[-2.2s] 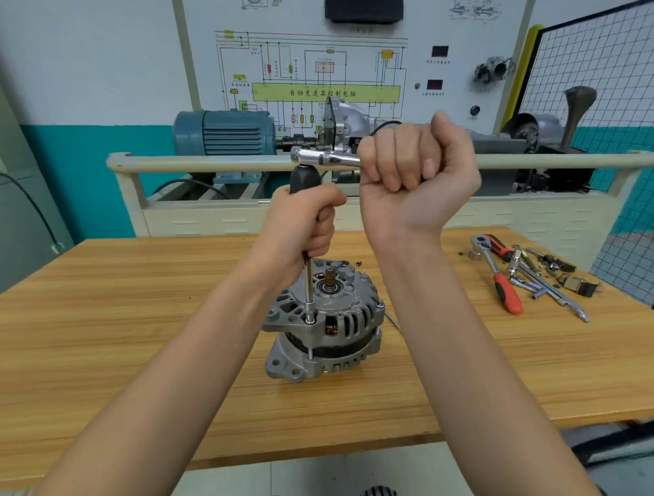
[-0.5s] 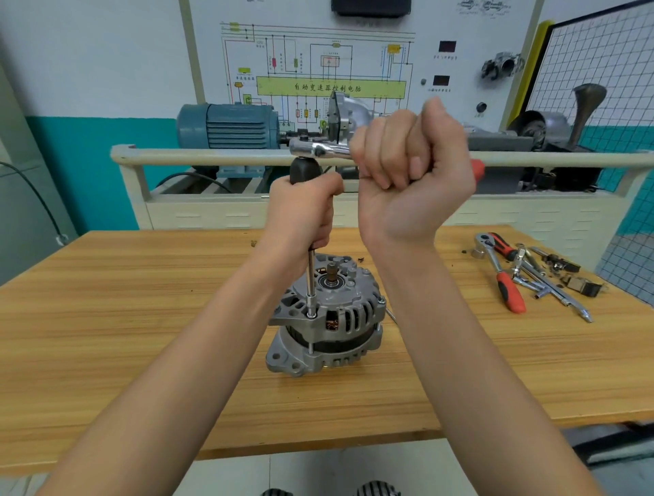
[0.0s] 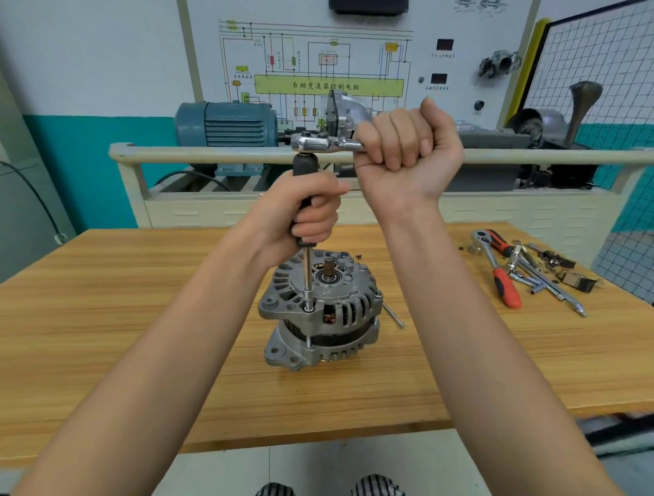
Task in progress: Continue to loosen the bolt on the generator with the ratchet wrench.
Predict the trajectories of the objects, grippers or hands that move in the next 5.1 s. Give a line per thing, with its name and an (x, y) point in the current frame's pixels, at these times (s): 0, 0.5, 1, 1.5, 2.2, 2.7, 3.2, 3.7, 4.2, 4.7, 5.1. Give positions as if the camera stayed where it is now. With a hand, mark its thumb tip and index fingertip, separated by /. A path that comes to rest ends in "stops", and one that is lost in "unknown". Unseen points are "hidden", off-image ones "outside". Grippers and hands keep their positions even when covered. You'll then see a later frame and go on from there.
ratchet wrench with red handle: (345, 145) (321, 148) (341, 147) (347, 146) (334, 145) (335, 148) (353, 148) (322, 145) (347, 148) (342, 143) (335, 147)
left hand: (348, 188)/(312, 204) (341, 190)/(313, 195) (342, 193)/(313, 199) (359, 189)/(326, 202) (345, 190)/(313, 201) (338, 183)/(316, 190) (359, 194)/(322, 207) (342, 184)/(320, 191) (346, 188)/(310, 204) (348, 196)/(315, 204) (337, 185)/(308, 195)
right hand: (417, 105)/(428, 155) (366, 99)/(382, 163) (406, 100)/(421, 164) (419, 101)/(435, 156) (390, 95)/(410, 168) (392, 98)/(402, 176) (432, 110)/(441, 161) (364, 107)/(371, 152) (418, 105)/(430, 162) (413, 91)/(431, 153) (392, 101)/(411, 167)

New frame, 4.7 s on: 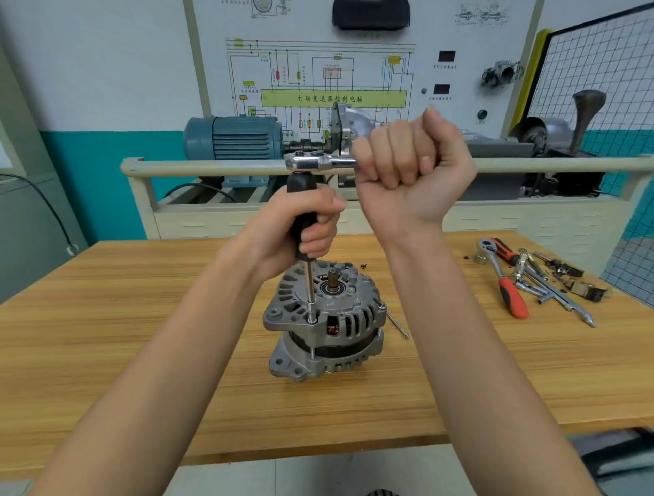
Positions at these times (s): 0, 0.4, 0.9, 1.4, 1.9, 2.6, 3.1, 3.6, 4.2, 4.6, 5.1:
ratchet wrench with red handle: (342, 162) (335, 166) (343, 164) (319, 166) (348, 162) (349, 163) (326, 166) (345, 164) (348, 164) (332, 164) (347, 165)
left hand: (349, 211)/(317, 219) (339, 199)/(310, 211) (345, 201)/(317, 215) (337, 199)/(323, 204) (357, 206)/(319, 222) (359, 212)/(327, 224) (339, 203)/(321, 212) (351, 205)/(316, 220) (354, 210)/(320, 221) (337, 202)/(316, 209) (361, 212)/(321, 229)
right hand: (410, 111)/(428, 170) (389, 122)/(408, 185) (415, 118)/(429, 174) (358, 139)/(364, 202) (418, 125)/(428, 172) (423, 121)/(434, 173) (370, 136)/(388, 198) (417, 125)/(426, 177) (421, 124)/(433, 175) (378, 135)/(403, 196) (420, 128)/(430, 177)

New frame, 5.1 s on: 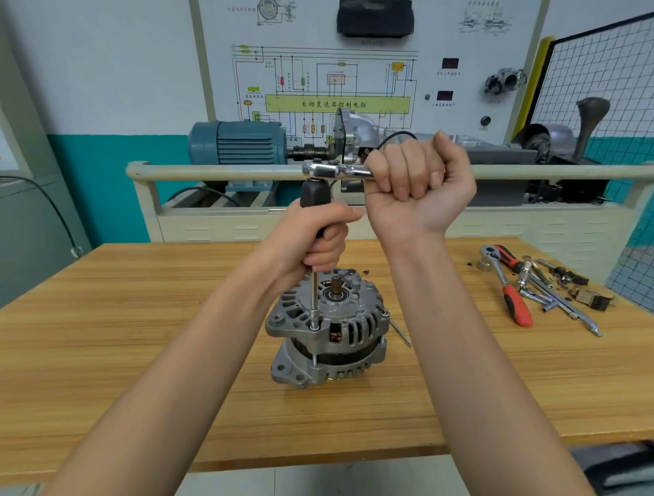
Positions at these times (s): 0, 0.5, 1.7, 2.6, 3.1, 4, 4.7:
ratchet wrench with red handle: (354, 172) (338, 173) (353, 170) (356, 170) (336, 169) (337, 171) (345, 173)
left hand: (366, 218)/(326, 236) (345, 216)/(325, 223) (362, 216)/(324, 228) (363, 215)/(325, 227) (342, 207)/(323, 212) (345, 210)/(322, 218) (344, 212)/(324, 221)
right hand: (427, 135)/(437, 185) (390, 139)/(416, 202) (421, 134)/(434, 178) (427, 136)/(438, 184) (385, 138)/(406, 201) (386, 137)/(411, 197) (408, 136)/(426, 204)

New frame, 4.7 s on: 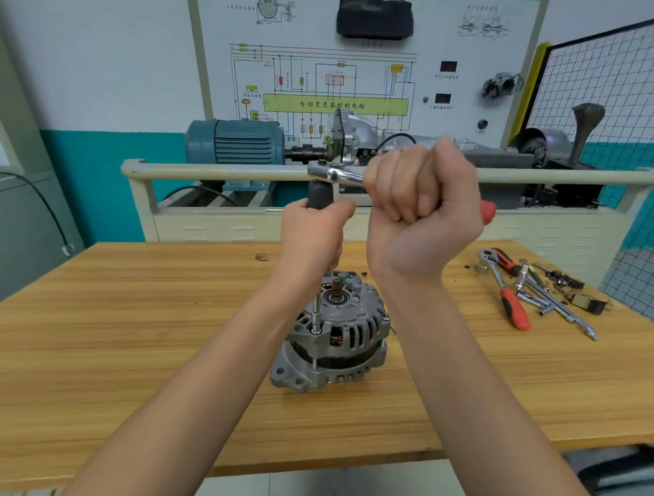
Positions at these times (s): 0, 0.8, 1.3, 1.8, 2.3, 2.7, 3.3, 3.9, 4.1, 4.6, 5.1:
left hand: (346, 215)/(326, 224) (350, 211)/(326, 221) (365, 216)/(328, 229) (343, 214)/(324, 219) (354, 212)/(322, 226) (354, 215)/(327, 222) (348, 210)/(330, 226) (358, 208)/(323, 225) (351, 206)/(331, 219) (365, 213)/(325, 226) (347, 213)/(327, 217)
right hand: (416, 139)/(434, 209) (407, 139)/(429, 205) (428, 139)/(442, 184) (386, 144)/(406, 207) (430, 138)/(443, 195) (412, 137)/(434, 202) (399, 147)/(413, 213) (431, 135)/(444, 191) (396, 146)/(415, 203) (428, 134)/(440, 182) (386, 136)/(406, 207)

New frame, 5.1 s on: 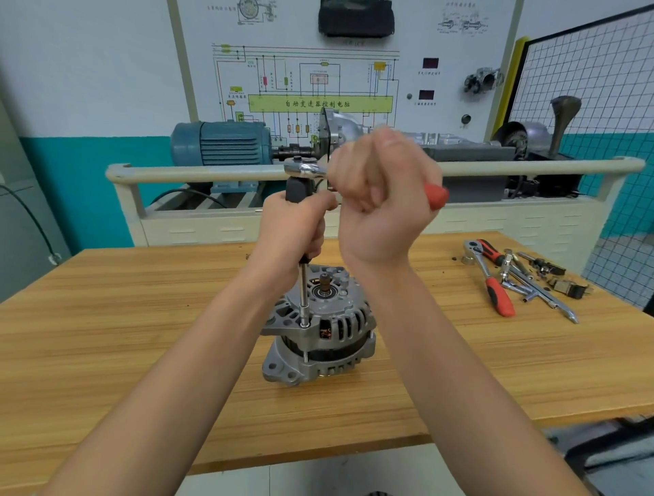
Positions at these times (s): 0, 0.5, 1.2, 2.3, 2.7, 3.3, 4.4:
ratchet wrench with red handle: (321, 171) (333, 170) (338, 169) (332, 171) (338, 169) (320, 171) (340, 170)
left hand: (331, 209)/(310, 213) (332, 206)/(304, 219) (348, 212)/(309, 226) (334, 210)/(307, 222) (344, 214)/(313, 227) (332, 210)/(312, 220) (349, 217)/(316, 228)
right hand: (359, 132)/(381, 199) (396, 127)/(410, 180) (398, 133)/(411, 178) (389, 132)/(412, 191) (405, 130)/(417, 179) (369, 146)/(389, 202) (406, 131)/(418, 177)

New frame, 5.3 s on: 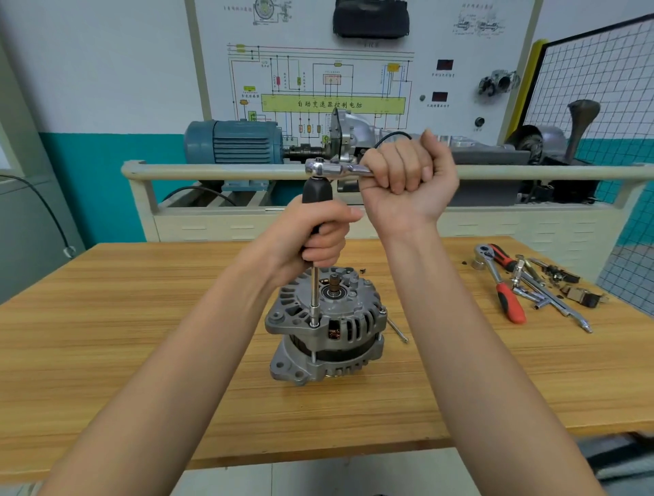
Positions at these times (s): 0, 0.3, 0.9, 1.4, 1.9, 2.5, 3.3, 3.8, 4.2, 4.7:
ratchet wrench with red handle: (354, 170) (351, 172) (356, 171) (338, 173) (351, 170) (354, 171) (352, 171) (348, 172) (354, 171) (348, 173)
left hand: (362, 220)/(322, 231) (343, 213)/(320, 220) (361, 215)/(322, 231) (340, 210)/(321, 218) (354, 216)/(316, 229) (358, 216)/(327, 227) (359, 219)/(324, 229) (341, 210)/(323, 219) (359, 218)/(329, 226) (346, 210)/(321, 218)
right hand: (420, 135)/(429, 180) (417, 134)/(431, 195) (421, 138)/(432, 183) (383, 144)/(408, 202) (417, 134)/(430, 180) (418, 132)/(432, 178) (416, 129)/(432, 180) (402, 137)/(423, 197) (420, 136)/(433, 182) (397, 146)/(412, 195)

